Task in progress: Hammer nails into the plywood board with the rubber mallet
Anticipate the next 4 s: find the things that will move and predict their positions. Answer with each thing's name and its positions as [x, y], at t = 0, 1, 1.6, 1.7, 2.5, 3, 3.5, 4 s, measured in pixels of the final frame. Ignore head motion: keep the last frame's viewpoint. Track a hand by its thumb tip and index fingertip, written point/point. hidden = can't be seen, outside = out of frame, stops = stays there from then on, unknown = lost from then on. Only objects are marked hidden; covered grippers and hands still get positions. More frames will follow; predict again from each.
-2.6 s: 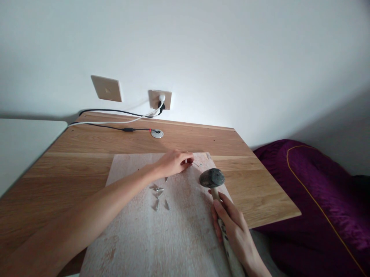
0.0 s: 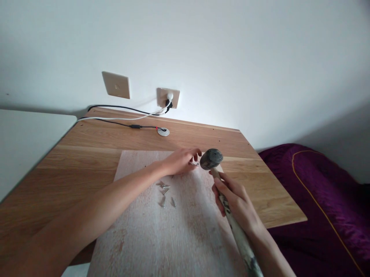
rubber mallet: [217, 178] [214, 178] [214, 179] [216, 180] [226, 176] [215, 176] [236, 188] [224, 184]
right hand: [213, 176]/[213, 185] [209, 177]/[211, 186] [209, 178]/[212, 190] [210, 178]/[211, 190] [223, 178]/[216, 176] [209, 177]/[211, 188] [234, 182]/[222, 181] [219, 181]/[219, 197]

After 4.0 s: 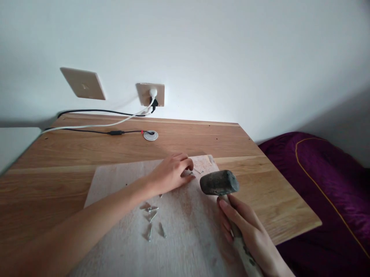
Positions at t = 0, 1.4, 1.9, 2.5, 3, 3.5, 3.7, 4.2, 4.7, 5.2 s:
rubber mallet: [224, 202] [220, 207] [219, 206] [216, 204] [211, 188] [209, 192] [212, 206] stops
silver nail: [161, 195] [161, 195] [161, 195] [161, 195] [161, 195] [169, 187] [172, 183] [179, 175] stops
left hand: [192, 176]/[190, 173] [191, 173]/[188, 176] [189, 173]/[187, 177] [182, 173]/[185, 175] [180, 180]/[176, 181] [159, 188]/[168, 193] [157, 191]/[162, 192] [176, 177]/[181, 183] [178, 172]/[181, 178] [177, 174]/[178, 180]
right hand: [218, 199]/[219, 218] [213, 203]/[213, 223] [213, 204]/[213, 223] [209, 200]/[214, 215] [200, 183]/[203, 193] [201, 190]/[204, 203] [203, 202]/[207, 215] [203, 201]/[207, 215] [204, 201]/[208, 216] [203, 201]/[206, 214]

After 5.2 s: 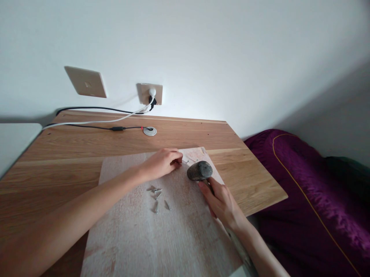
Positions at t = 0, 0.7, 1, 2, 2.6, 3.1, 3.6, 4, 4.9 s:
rubber mallet: [206, 185] [206, 184] [198, 168] [196, 166] [206, 184] [204, 179] [197, 168] [203, 185] [204, 185]
left hand: [176, 163]/[177, 167] [175, 163]/[183, 159] [176, 166]/[185, 158] [168, 163]/[182, 154] [177, 165]/[184, 159] [176, 162]/[184, 161] [181, 169]/[187, 153] [178, 165]/[186, 156] [156, 186]/[163, 180]
right hand: [199, 181]/[201, 191] [199, 181]/[201, 191] [191, 167]/[194, 176] [188, 165]/[191, 173] [199, 181]/[202, 192] [197, 176]/[201, 187] [190, 166]/[192, 175] [197, 182]/[201, 194] [198, 183]/[201, 194]

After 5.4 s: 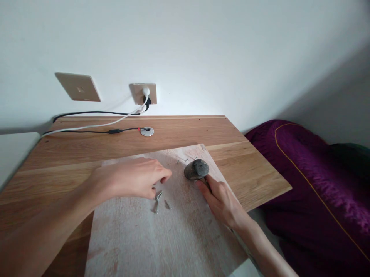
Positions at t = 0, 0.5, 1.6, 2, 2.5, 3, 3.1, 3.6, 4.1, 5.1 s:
silver nail: hidden hidden [164, 157] [165, 159] [167, 159] stops
left hand: [149, 189]/[157, 188] [152, 195]/[159, 193] [163, 157]/[163, 163] [163, 158]/[167, 164] [164, 159]/[169, 165] [166, 161]/[171, 165] [166, 162]/[172, 165] [169, 162]/[170, 167] [168, 164]/[174, 165] [167, 165]/[168, 164]

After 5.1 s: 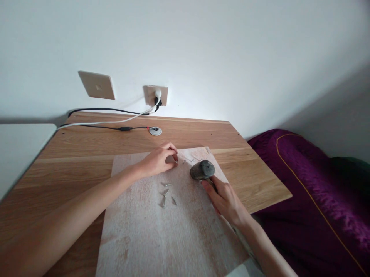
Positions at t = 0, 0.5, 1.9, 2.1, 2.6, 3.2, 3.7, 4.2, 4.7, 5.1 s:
rubber mallet: [209, 182] [196, 168] [199, 186] [200, 179] [194, 168] [199, 182] [198, 185] [188, 168] [191, 167] [200, 183]
left hand: [175, 164]/[176, 163] [177, 166]/[179, 160] [176, 163]/[175, 164] [177, 169]/[178, 160] [177, 170]/[179, 157] [177, 164]/[175, 164] [175, 163]/[176, 165] [177, 169]/[181, 157] [179, 171]/[181, 158] [176, 163]/[174, 165]
right hand: [203, 181]/[206, 191] [190, 167]/[192, 176] [194, 183]/[196, 195] [194, 177]/[197, 188] [188, 165]/[190, 175] [194, 180]/[197, 191] [193, 184]/[197, 195] [186, 167]/[188, 176] [186, 165]/[188, 174] [195, 181]/[197, 192]

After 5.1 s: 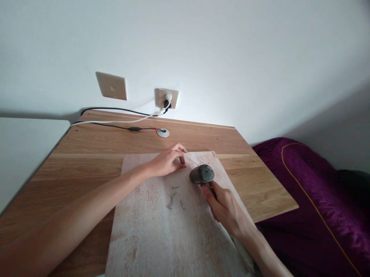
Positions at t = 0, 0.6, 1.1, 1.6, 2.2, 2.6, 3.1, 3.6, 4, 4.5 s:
rubber mallet: [208, 187] [200, 170] [209, 186] stops
silver nail: [175, 187] [175, 187] [175, 187] [182, 175] [193, 158] [174, 160] [173, 162] [174, 162] stops
left hand: [184, 165]/[182, 167] [188, 181]/[193, 155] [184, 173]/[181, 169] [177, 180]/[178, 182] [196, 159]/[196, 164] [173, 162]/[175, 168] [168, 162]/[172, 169] [171, 162]/[175, 169] stops
right hand: [203, 185]/[205, 196] [194, 168]/[195, 176] [204, 184]/[205, 195] stops

